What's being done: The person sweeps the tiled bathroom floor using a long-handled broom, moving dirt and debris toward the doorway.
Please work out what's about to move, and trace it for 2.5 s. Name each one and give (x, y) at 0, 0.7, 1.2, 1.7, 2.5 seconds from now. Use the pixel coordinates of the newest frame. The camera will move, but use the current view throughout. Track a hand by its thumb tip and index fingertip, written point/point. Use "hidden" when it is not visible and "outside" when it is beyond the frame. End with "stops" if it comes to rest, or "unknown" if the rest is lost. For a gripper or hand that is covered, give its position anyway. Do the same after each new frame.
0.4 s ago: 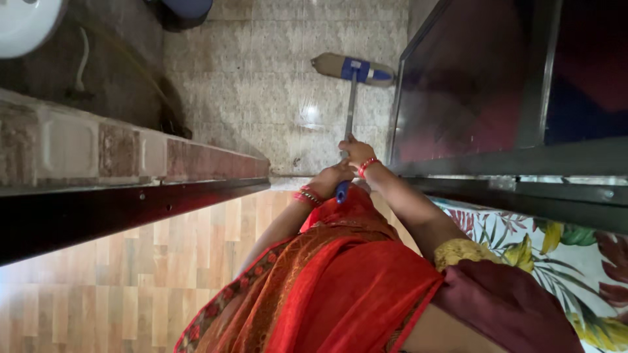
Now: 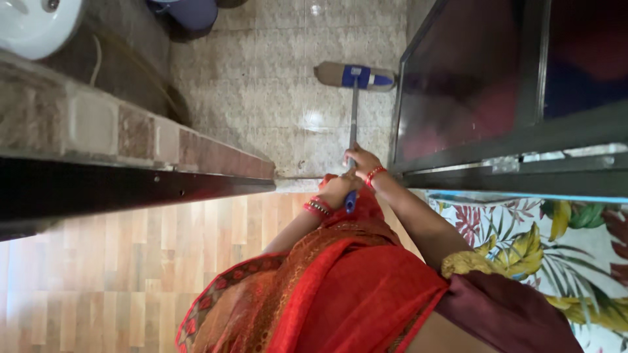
long-handled flat mop with blue and brown head: (354, 102) (334, 134) (332, 85) (316, 150) (281, 97)
left hand: (355, 193)/(361, 192) (353, 198)/(350, 193) (351, 161)/(346, 158) (365, 219)/(356, 215) (325, 146)/(323, 137)
right hand: (349, 167)/(345, 159) (340, 176)/(339, 170) (329, 135)/(331, 122) (331, 189)/(329, 181) (300, 134)/(296, 122)

